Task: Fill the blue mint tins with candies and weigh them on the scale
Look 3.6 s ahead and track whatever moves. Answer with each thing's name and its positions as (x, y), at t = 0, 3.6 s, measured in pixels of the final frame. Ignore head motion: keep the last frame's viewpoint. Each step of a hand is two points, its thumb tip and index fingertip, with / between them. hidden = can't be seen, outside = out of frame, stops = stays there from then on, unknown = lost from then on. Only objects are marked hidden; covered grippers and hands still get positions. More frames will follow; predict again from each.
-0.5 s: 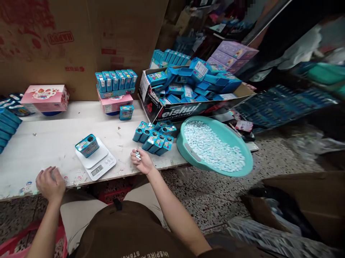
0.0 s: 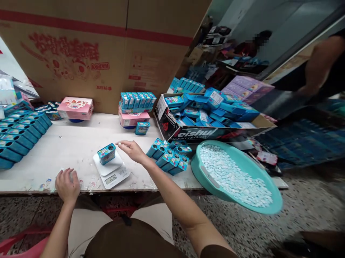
blue mint tin: (107, 153) (114, 155)
left hand: (75, 173)/(74, 169) (117, 158)/(106, 144)
right hand: (119, 145)/(115, 147) (146, 169)/(147, 173)

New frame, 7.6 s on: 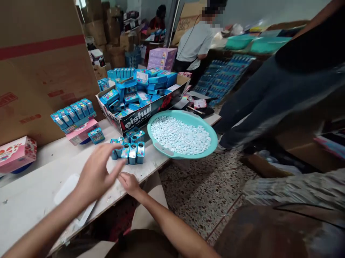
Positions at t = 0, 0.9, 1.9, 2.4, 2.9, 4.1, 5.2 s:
blue mint tin: (114, 148) (115, 150) (103, 166) (45, 205) (30, 249) (27, 252) (27, 252)
left hand: (119, 164)/(119, 150) (114, 159)/(118, 141) (101, 171)/(101, 164) (51, 207)/(40, 200) (33, 247)/(23, 244) (108, 213)/(107, 213) (107, 220)/(107, 215)
right hand: (117, 177)/(121, 184) (121, 179)/(123, 188) (122, 184)/(129, 191) (123, 183)/(129, 189) (108, 194)/(107, 199) (113, 185)/(113, 190) (113, 185)/(113, 191)

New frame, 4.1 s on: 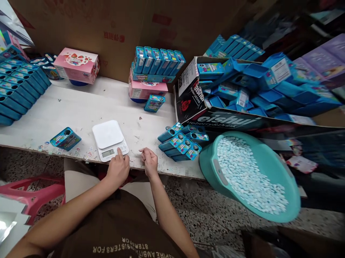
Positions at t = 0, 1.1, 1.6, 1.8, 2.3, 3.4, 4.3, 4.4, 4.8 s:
blue mint tin: (66, 139) (66, 139) (66, 139) (66, 139) (68, 137) (108, 125) (108, 125) (107, 123) (143, 144)
left hand: (127, 163)/(124, 161) (124, 167)/(124, 163) (58, 145)/(44, 135) (61, 144)/(48, 134) (71, 141)/(62, 133) (68, 135)/(62, 127) (105, 134)/(92, 119) (111, 131)/(102, 122) (131, 144)/(144, 139)
right hand: (146, 148)/(140, 151) (145, 148)/(139, 152) (145, 148)/(139, 151) (145, 148)/(140, 151) (146, 148)/(140, 151) (146, 147)/(140, 150) (152, 143)/(146, 150) (155, 142)/(150, 148) (156, 138)/(156, 138)

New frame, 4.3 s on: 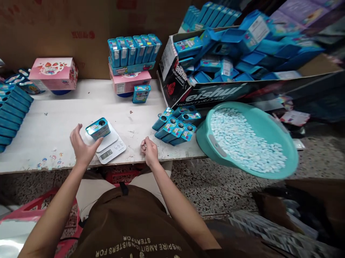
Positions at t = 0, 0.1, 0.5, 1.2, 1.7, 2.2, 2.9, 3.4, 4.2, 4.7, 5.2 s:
blue mint tin: (98, 129) (98, 129) (137, 141) (144, 135) (143, 137) (141, 134) (96, 129) (97, 130) (97, 130) (92, 129) (92, 127)
handful of white and blue candies: hidden (147, 145) (148, 138) (149, 137) (148, 136) (148, 136) (152, 144) (158, 147) (161, 151) (170, 148) hidden
left hand: (99, 139)/(83, 128) (104, 135)/(93, 128) (126, 143)/(137, 135) (133, 137)/(146, 130) (131, 138)/(143, 131) (130, 137)/(142, 129) (103, 134)/(93, 129) (94, 137)/(80, 127) (67, 152)/(70, 149) (102, 132)/(84, 122) (101, 130)/(91, 126)
right hand: (146, 137)/(143, 145) (150, 135)/(146, 142) (150, 131)/(149, 131) (150, 130)/(151, 128) (149, 129)/(151, 128) (148, 129)/(151, 128) (150, 134)/(154, 139) (155, 136)/(159, 142) (159, 140)/(161, 148) (172, 132)/(174, 142) (295, 107)/(288, 105)

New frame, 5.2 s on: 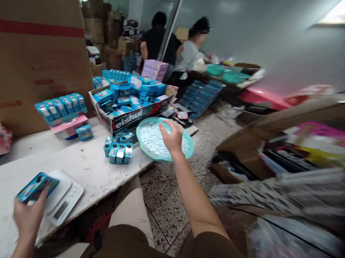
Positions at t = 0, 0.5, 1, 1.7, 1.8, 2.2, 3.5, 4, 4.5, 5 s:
blue mint tin: (38, 188) (84, 178) (87, 173) (85, 173) (86, 175) (65, 182) (44, 192) (44, 192) (47, 188) (80, 177)
left hand: (49, 187)/(37, 188) (78, 187)/(88, 174) (81, 181)/(96, 172) (81, 182)/(92, 171) (82, 180)/(86, 170) (72, 184)/(61, 178) outside (26, 227)/(9, 222) (53, 193)/(43, 191) (73, 186)/(83, 176)
right hand: (160, 125)/(160, 123) (99, 167)/(90, 166) (99, 165)/(95, 164) (98, 167)/(98, 165) (100, 166)/(100, 165) (105, 164)/(106, 167) (94, 176)/(97, 179) (147, 137)/(150, 141) (143, 143)/(137, 144) (96, 166)/(90, 165)

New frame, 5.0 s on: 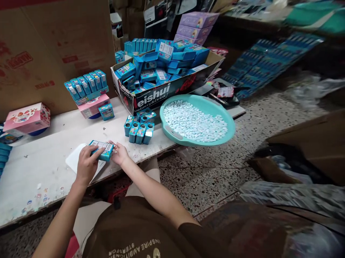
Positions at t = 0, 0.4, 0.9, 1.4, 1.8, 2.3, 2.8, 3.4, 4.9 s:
blue mint tin: (102, 150) (103, 149) (103, 150) (85, 153) (72, 159) stops
handful of white and blue candies: hidden (115, 150) (117, 150) (121, 152) (152, 153) (164, 158) (163, 159) (164, 158) (125, 171)
left hand: (96, 156)/(104, 149) (97, 154)/(106, 148) (98, 156)/(106, 148) (89, 159)/(82, 155) (79, 164)/(72, 163) (73, 179)/(54, 176) (71, 184)/(55, 181) (124, 147)/(124, 144) (120, 174)/(121, 174)
right hand: (115, 143)/(110, 142) (115, 144)/(112, 142) (116, 143)/(114, 142) (120, 142)/(122, 147) (148, 139)/(154, 149) (159, 143)/(167, 154) (158, 144)/(165, 154) (160, 145)/(166, 155) (119, 165)/(121, 168)

